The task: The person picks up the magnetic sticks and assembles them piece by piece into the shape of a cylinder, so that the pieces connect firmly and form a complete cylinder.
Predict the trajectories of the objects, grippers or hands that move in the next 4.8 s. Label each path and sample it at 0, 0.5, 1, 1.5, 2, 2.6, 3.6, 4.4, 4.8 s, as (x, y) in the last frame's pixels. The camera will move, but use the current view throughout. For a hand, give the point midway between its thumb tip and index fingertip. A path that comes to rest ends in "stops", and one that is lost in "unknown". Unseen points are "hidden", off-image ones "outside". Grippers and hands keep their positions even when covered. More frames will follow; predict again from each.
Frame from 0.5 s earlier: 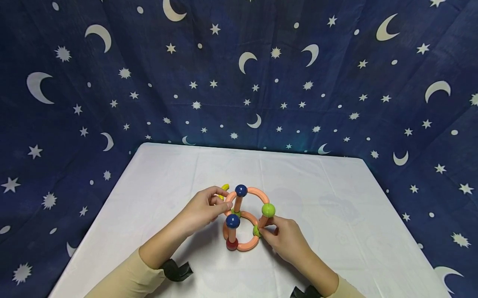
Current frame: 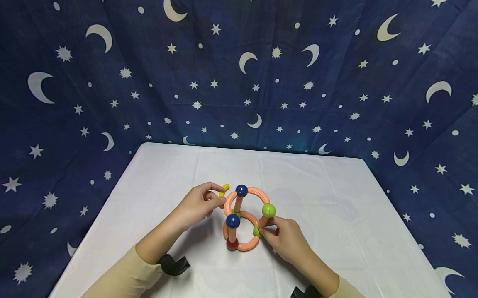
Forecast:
peach magnetic stick frame with colored balls: (246, 219) (245, 220) (244, 221) (244, 221) (242, 224) (241, 223) (232, 216) (228, 211) (225, 207)
yellow curved magnetic stick: (223, 190) (223, 190) (223, 190) (223, 192) (219, 191) (215, 190) (202, 187) (193, 191) (192, 195)
left hand: (226, 196) (216, 190) (224, 185) (226, 188) (221, 192) (217, 191) (207, 185) (197, 190) (197, 194)
right hand: (261, 231) (259, 236) (258, 238) (258, 242) (255, 249) (252, 249) (239, 244) (230, 240) (224, 236)

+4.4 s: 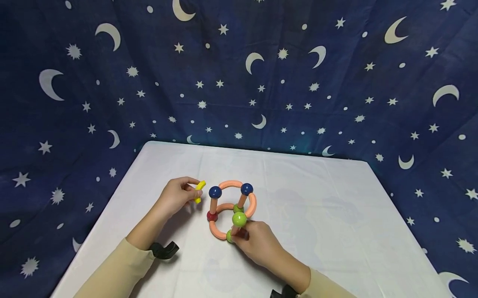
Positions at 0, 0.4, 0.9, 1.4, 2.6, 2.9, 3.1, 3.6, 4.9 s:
peach magnetic stick frame with colored balls: (232, 211) (230, 206) (228, 203) stops
yellow curved magnetic stick: (199, 190) (199, 194) (207, 199) (210, 197) stops
left hand: (202, 189) (202, 193) (210, 199) (214, 197) (214, 192) (213, 191) (213, 191) (214, 187) (212, 185)
right hand: (233, 240) (228, 235) (222, 231) (222, 231) (221, 230) (222, 230) (222, 229) (242, 214) (248, 187)

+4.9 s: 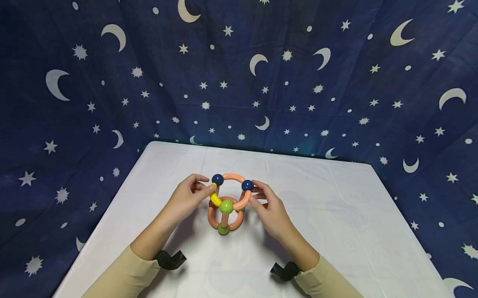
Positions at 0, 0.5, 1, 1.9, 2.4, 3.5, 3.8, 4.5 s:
peach magnetic stick frame with colored balls: (229, 202) (229, 202) (229, 202) (228, 202) (227, 202) (230, 199) (238, 191) (249, 175)
yellow curved magnetic stick: (214, 196) (214, 196) (213, 195) (211, 194) (211, 194) (214, 192) (224, 182) (237, 166)
left hand: (215, 186) (218, 198) (216, 195) (217, 193) (216, 193) (209, 210) (216, 203) (227, 187)
right hand: (251, 189) (253, 199) (251, 199) (240, 199) (241, 199) (245, 195) (252, 188) (264, 176)

